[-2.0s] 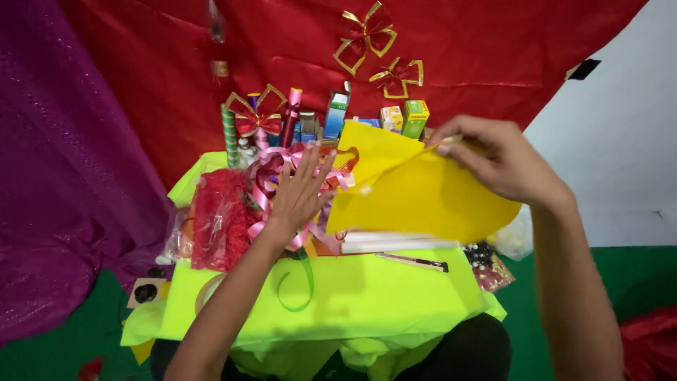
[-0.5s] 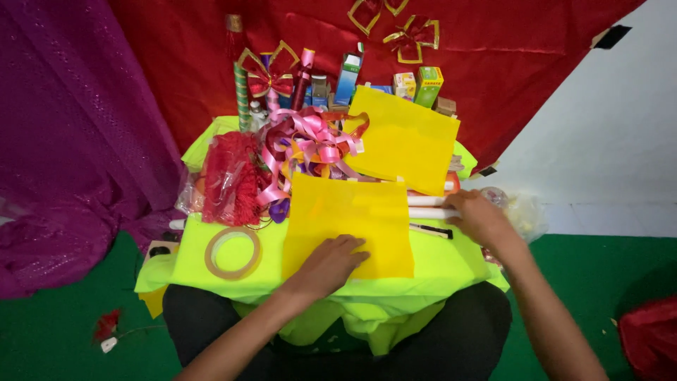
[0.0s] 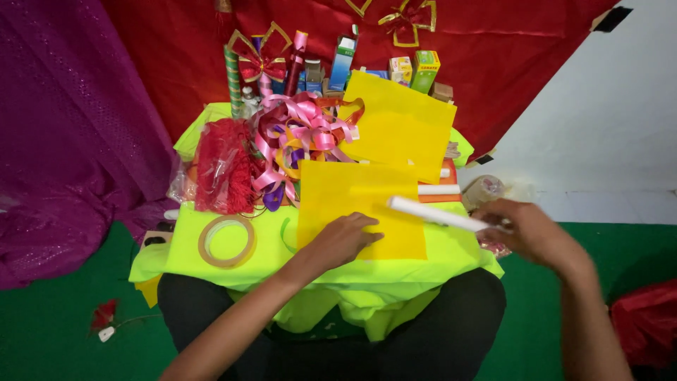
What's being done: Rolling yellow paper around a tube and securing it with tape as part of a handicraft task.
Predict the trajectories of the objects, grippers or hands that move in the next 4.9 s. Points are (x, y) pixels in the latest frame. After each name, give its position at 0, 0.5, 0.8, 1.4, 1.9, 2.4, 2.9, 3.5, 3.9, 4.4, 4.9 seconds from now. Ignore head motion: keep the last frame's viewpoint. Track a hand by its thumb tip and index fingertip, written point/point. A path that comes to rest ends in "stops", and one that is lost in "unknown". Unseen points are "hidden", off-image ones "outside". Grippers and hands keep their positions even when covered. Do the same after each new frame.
white tube: (450, 219) (367, 255) (371, 258) (368, 255) (370, 254) (367, 251) (367, 250) (352, 270) (346, 211) (351, 205) (394, 198)
white tube: (422, 189) (422, 189) (422, 189) (422, 189) (422, 189) (424, 191) (478, 199) (375, 244) (358, 249) (365, 251) (366, 247)
left hand: (371, 240)/(380, 238) (315, 218)/(326, 217) (332, 246)/(338, 244) (351, 235)/(356, 234) (354, 256)/(359, 250) (351, 253)/(352, 247) (348, 254)/(353, 247) (310, 271)/(322, 256) (313, 223)/(320, 212) (323, 217)/(330, 206) (378, 211)/(385, 188)
right hand: (485, 236)/(477, 220) (396, 262)/(395, 250) (386, 265)/(384, 253) (388, 262)/(384, 251) (388, 262)/(385, 250) (428, 198)/(425, 182) (515, 212)/(516, 208) (398, 248)/(394, 238) (386, 256)/(380, 246) (390, 251)/(382, 235) (433, 204)/(423, 193)

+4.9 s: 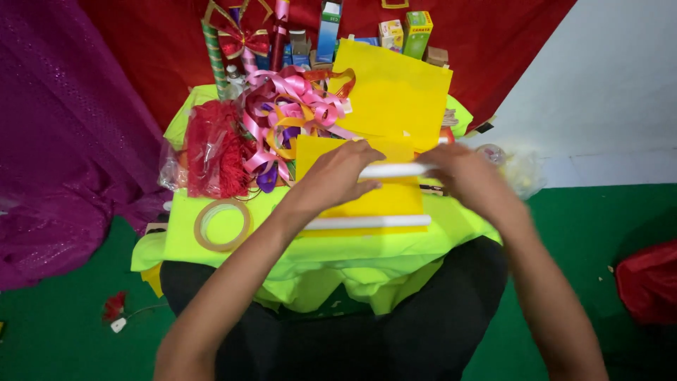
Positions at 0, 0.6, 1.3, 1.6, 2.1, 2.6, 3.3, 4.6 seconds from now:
white tube: (389, 170) (474, 162) (416, 162) (422, 177) stops
left hand: (373, 184)/(380, 160) (355, 224)/(358, 220) (351, 220)/(356, 221) (351, 225)/(357, 219) (346, 221)/(348, 212) (280, 233)/(290, 222) (306, 213)/(310, 198) (339, 239)/(342, 224)
right hand: (431, 174)/(420, 163) (517, 176)/(510, 163) (416, 165)/(408, 154) (436, 147)/(432, 135) (371, 228)/(368, 221) (369, 228)/(364, 219) (371, 231)/(366, 220) (367, 238)/(363, 227)

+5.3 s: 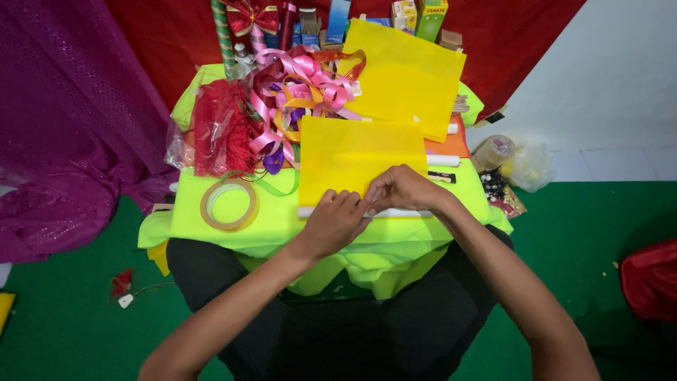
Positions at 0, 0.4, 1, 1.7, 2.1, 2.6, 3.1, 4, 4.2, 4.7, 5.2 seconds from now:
left hand: (370, 215)/(366, 201) (368, 208)/(366, 203) (368, 211)/(363, 208) (367, 204)/(361, 200) (366, 202)/(357, 203) (366, 200)/(358, 203) (359, 198)/(353, 203) (357, 198)/(349, 205) (366, 180)/(374, 178) (362, 185)/(378, 174) (351, 206)/(351, 202)

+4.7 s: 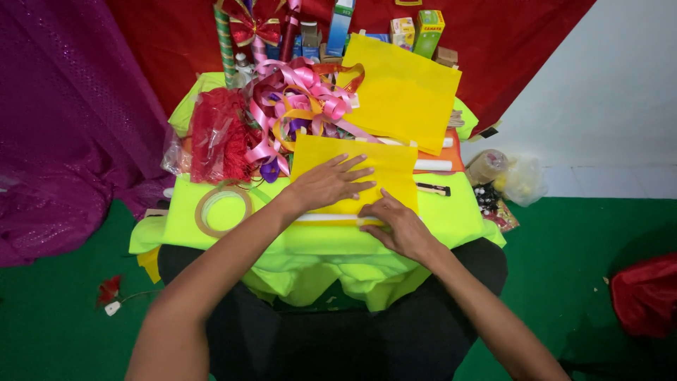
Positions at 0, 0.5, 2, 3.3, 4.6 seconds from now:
left hand: (357, 195)/(373, 185) (345, 216)/(346, 212) (330, 210)/(343, 201) (318, 209)/(318, 201) (305, 206)/(301, 200)
right hand: (366, 229)/(360, 214) (365, 225)/(362, 213) (373, 215)/(373, 204) (386, 214)/(388, 202) (393, 209)/(397, 198)

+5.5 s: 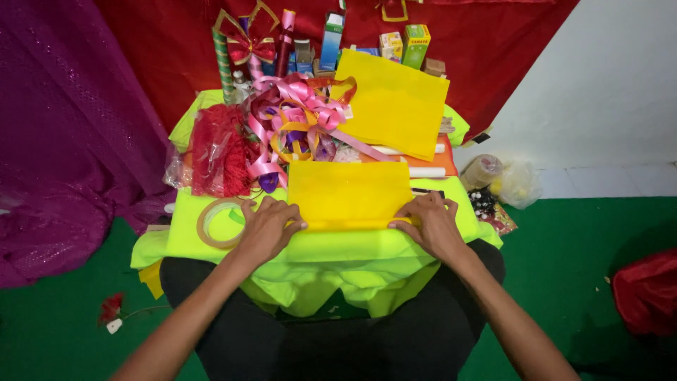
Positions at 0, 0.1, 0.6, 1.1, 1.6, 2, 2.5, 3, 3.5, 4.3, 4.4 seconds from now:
white tube: (413, 171) (413, 171) (413, 171) (413, 171) (413, 171) (413, 171) (414, 172) (394, 167) (383, 172) stops
left hand: (301, 224)/(296, 224) (302, 222)/(295, 224) (303, 216)/(296, 220) (350, 235)/(362, 214) (355, 229)/(359, 202) (376, 176)/(365, 156) (373, 174)/(365, 166) (372, 173)/(368, 167) (332, 234)/(348, 214) (322, 226)/(335, 214) (320, 226)/(332, 215)
right hand: (392, 222)/(399, 219) (392, 221)/(399, 220) (392, 217)/(390, 216) (388, 212)/(391, 217) (365, 223)/(360, 202) (358, 217)/(354, 206) (359, 222)/(354, 211) (360, 226)/(354, 216) (362, 224)/(357, 212) (374, 226)/(374, 214) (377, 225)/(375, 213)

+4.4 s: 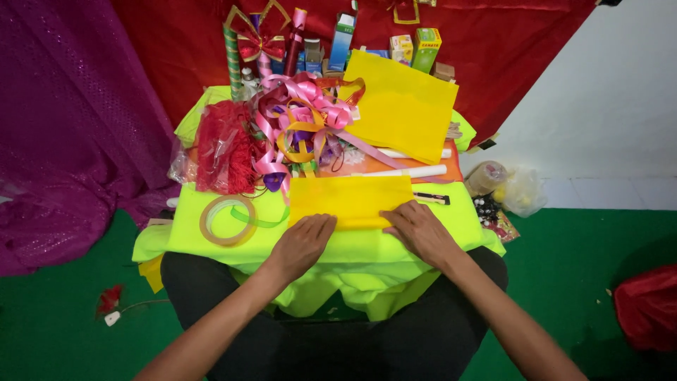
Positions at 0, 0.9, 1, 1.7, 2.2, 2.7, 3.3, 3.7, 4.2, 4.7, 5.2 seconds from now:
left hand: (326, 227)/(339, 215) (336, 228)/(342, 203) (357, 239)/(364, 211) (362, 232)/(361, 201) (360, 235)/(361, 207) (364, 253)/(364, 224) (361, 248)/(360, 214) (359, 249)/(359, 216) (359, 238)/(360, 204) (378, 250)/(374, 232) (363, 235)/(376, 229)
right hand: (383, 228)/(382, 215) (370, 222)/(367, 215) (370, 220)/(368, 211) (366, 214)/(358, 198) (369, 217)/(361, 206) (372, 235)/(362, 225) (366, 229)/(364, 226) (368, 225)/(362, 216) (376, 222)/(371, 205) (373, 216)/(372, 200) (373, 232)/(373, 211)

